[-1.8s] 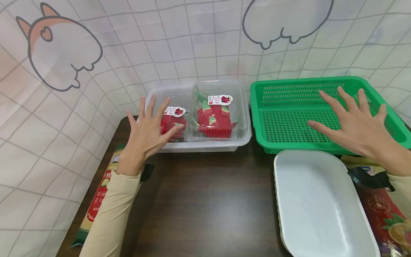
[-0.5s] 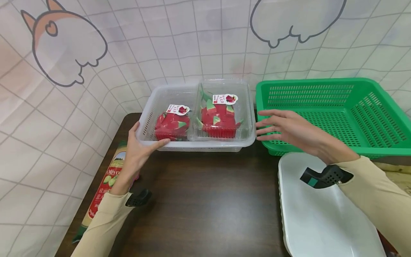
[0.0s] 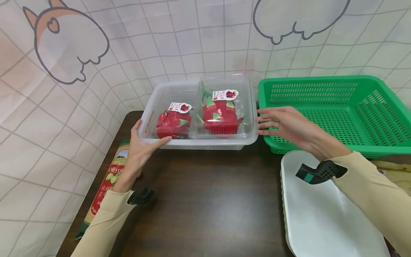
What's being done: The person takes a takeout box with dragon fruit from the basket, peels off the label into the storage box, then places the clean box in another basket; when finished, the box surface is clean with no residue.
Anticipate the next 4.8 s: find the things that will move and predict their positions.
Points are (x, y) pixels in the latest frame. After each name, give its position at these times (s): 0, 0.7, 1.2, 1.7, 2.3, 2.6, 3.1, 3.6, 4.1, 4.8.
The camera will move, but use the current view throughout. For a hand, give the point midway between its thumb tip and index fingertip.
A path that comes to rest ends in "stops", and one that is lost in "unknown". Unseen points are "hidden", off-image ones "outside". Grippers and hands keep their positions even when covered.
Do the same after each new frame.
clear plastic box with dragon fruit: (222, 109) (222, 108) (222, 107) (222, 106) (221, 105) (221, 104) (221, 105) (222, 104) (224, 99) (227, 137)
white dragon fruit label sticker: (225, 95) (220, 95) (219, 94) (217, 90) (217, 90) (217, 89) (217, 90) (219, 89) (220, 81) (221, 112)
right hand: (256, 111) (248, 113) (248, 110) (244, 104) (242, 99) (237, 99) (235, 98) (238, 96) (249, 91) (267, 116)

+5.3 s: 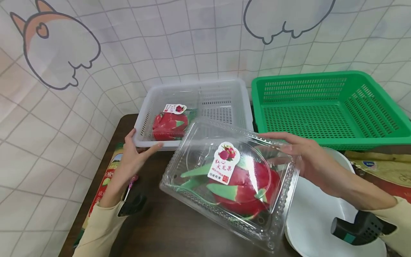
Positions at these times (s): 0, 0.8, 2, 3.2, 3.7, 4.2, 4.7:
clear plastic box with dragon fruit: (232, 182) (240, 190) (228, 186) (224, 187) (223, 183) (223, 180) (224, 179)
white dragon fruit label sticker: (224, 163) (232, 173) (220, 171) (219, 174) (217, 171) (217, 169) (217, 168)
left hand: (148, 135) (189, 152) (179, 156) (184, 166) stops
right hand: (268, 140) (275, 146) (278, 160) (254, 162) (252, 159) (252, 155) (252, 154)

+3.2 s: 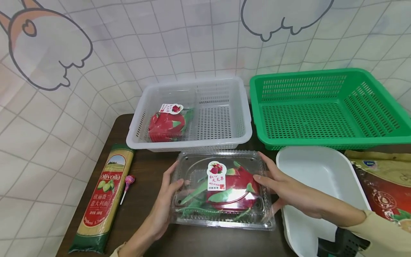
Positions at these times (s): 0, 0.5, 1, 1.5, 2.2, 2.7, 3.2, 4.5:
clear plastic box with dragon fruit: (222, 189) (221, 185) (221, 181) stops
left hand: (181, 168) (181, 165) (182, 164) (181, 164) (180, 165) (202, 170) stops
right hand: (252, 163) (250, 160) (250, 156) (250, 155) (251, 155) (252, 157) (236, 163) (210, 155)

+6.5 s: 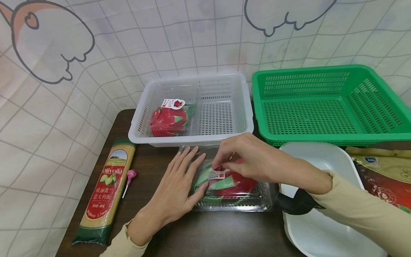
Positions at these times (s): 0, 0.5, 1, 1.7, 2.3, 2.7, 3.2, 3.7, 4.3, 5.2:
white dragon fruit label sticker: (217, 173) (245, 181) (293, 180) (299, 194) (294, 198) (295, 197) (294, 198) stops
right hand: (217, 168) (246, 167) (291, 168) (293, 185) (286, 187) (286, 187) (284, 187) (286, 178) (264, 159) (256, 158)

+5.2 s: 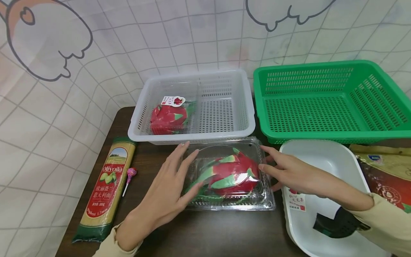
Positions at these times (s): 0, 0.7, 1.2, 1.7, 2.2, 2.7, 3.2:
clear plastic box with dragon fruit: (224, 174) (223, 175) (223, 175) (222, 177) (225, 182) (228, 177) (236, 191)
left hand: (199, 165) (182, 160) (183, 158) (177, 159) (180, 164) (178, 161) (187, 154)
right hand: (257, 156) (258, 156) (258, 159) (258, 158) (265, 159) (283, 139) (272, 125)

